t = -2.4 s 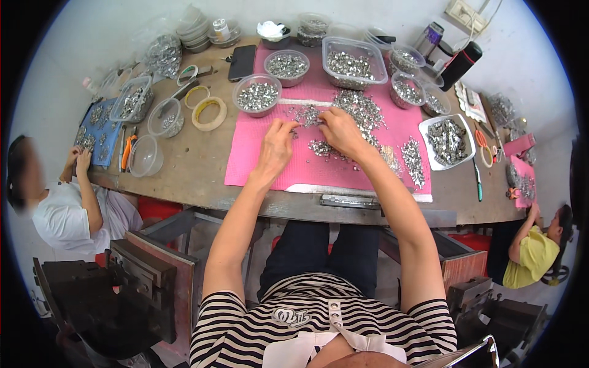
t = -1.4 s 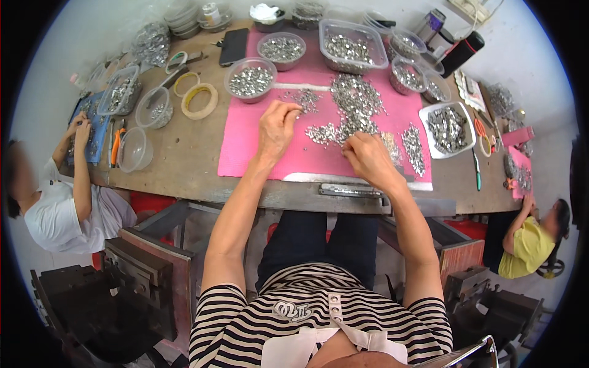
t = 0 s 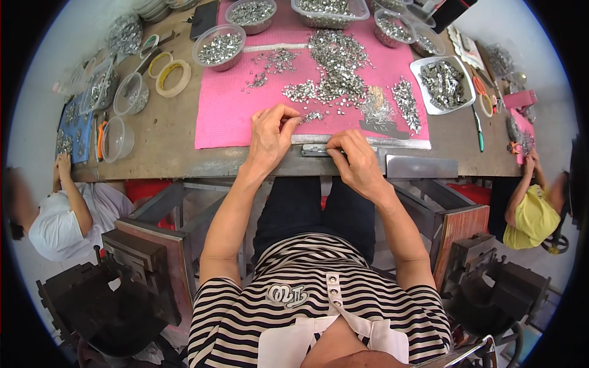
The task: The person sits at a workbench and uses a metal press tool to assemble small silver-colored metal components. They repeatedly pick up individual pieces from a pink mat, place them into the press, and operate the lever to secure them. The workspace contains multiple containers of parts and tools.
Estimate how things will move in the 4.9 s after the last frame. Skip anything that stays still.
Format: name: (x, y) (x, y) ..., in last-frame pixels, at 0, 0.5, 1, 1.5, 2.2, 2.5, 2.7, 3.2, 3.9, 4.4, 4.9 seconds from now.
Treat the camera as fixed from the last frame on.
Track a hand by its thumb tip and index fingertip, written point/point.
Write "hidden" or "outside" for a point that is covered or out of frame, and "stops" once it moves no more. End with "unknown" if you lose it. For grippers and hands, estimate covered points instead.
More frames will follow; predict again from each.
left hand: (299, 120)/(295, 118) (286, 124)/(287, 120) (309, 139)/(307, 136) (316, 148)/(317, 145) (300, 129)/(300, 121) (298, 123)/(297, 117) (293, 129)/(292, 123) (292, 121)/(291, 118) (332, 148)/(331, 145) (332, 148)/(329, 145) (331, 154)/(332, 146)
right hand: (331, 150)/(333, 146) (330, 150)/(330, 143) (319, 113)/(320, 110) (335, 119)/(335, 116) (344, 123)/(346, 121) (338, 146)/(340, 142) (335, 149)/(336, 146) (333, 152)/(334, 148) (334, 126)/(340, 124) (335, 127)/(338, 124) (339, 128)/(344, 126)

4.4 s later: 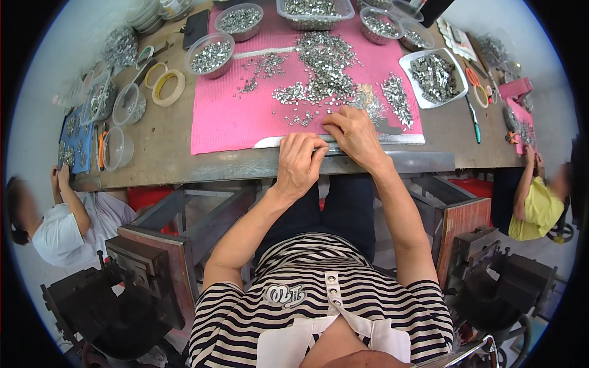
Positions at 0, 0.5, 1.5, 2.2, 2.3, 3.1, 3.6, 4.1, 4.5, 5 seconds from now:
left hand: (324, 148)/(321, 144) (324, 153)/(323, 146) (287, 127)/(282, 124) (297, 131)/(296, 126) (299, 127)/(297, 123) (320, 143)/(320, 141) (328, 151)/(329, 147) (327, 151)/(326, 146) (328, 151)/(328, 144) (331, 128)/(331, 123)
right hand: (327, 127)/(329, 124) (331, 127)/(335, 125) (333, 153)/(333, 148) (330, 123)/(332, 121) (332, 120)/(333, 117) (341, 122)/(340, 117) (346, 124)/(342, 119) (342, 124)/(343, 120) (339, 120)/(339, 115) (342, 125)/(338, 120)

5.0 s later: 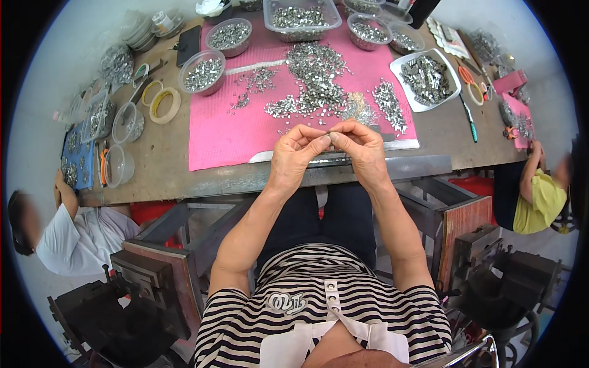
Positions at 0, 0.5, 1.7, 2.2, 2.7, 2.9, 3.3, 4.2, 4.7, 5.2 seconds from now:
narrow metal jig bar: (331, 159) (331, 159) (331, 159) (331, 159) (331, 159) (331, 159) (344, 162) (330, 163) (321, 161) (321, 161)
left hand: (323, 139)/(323, 135) (306, 152)/(304, 149) (283, 147)/(282, 143) (328, 159)/(328, 156) (328, 160)/(328, 155) (327, 160)/(326, 154) (325, 166)/(329, 154) (323, 163)/(323, 144) (257, 357)/(253, 349) outside
right hand: (333, 136)/(330, 131) (339, 154)/(339, 149) (320, 133)/(318, 130) (330, 136)/(332, 134) (332, 135)/(334, 130) (340, 144)/(341, 139) (341, 158)/(343, 154) (337, 159)/(339, 156) (317, 203)/(321, 192) (293, 209)/(297, 195)

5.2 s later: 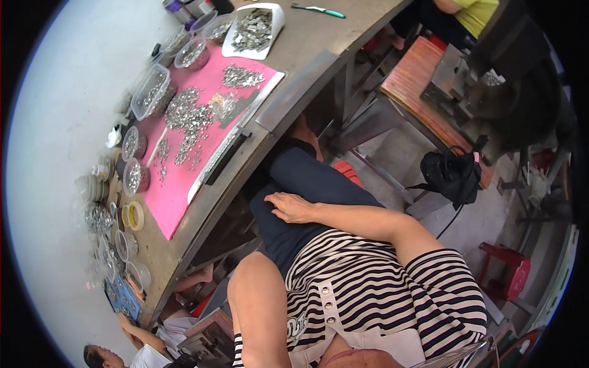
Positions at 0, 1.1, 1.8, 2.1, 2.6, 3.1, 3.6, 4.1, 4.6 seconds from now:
left hand: outside outside outside outside outside outside outside (199, 328)/(159, 322) (222, 184)/(207, 175)
right hand: (275, 212)/(267, 199) (297, 192)/(296, 187) (299, 192)/(297, 186) (298, 193)/(295, 186) (298, 193)/(295, 186) (297, 192)/(295, 186) (299, 192)/(297, 187) (299, 189)/(298, 186) (271, 136)/(255, 119)

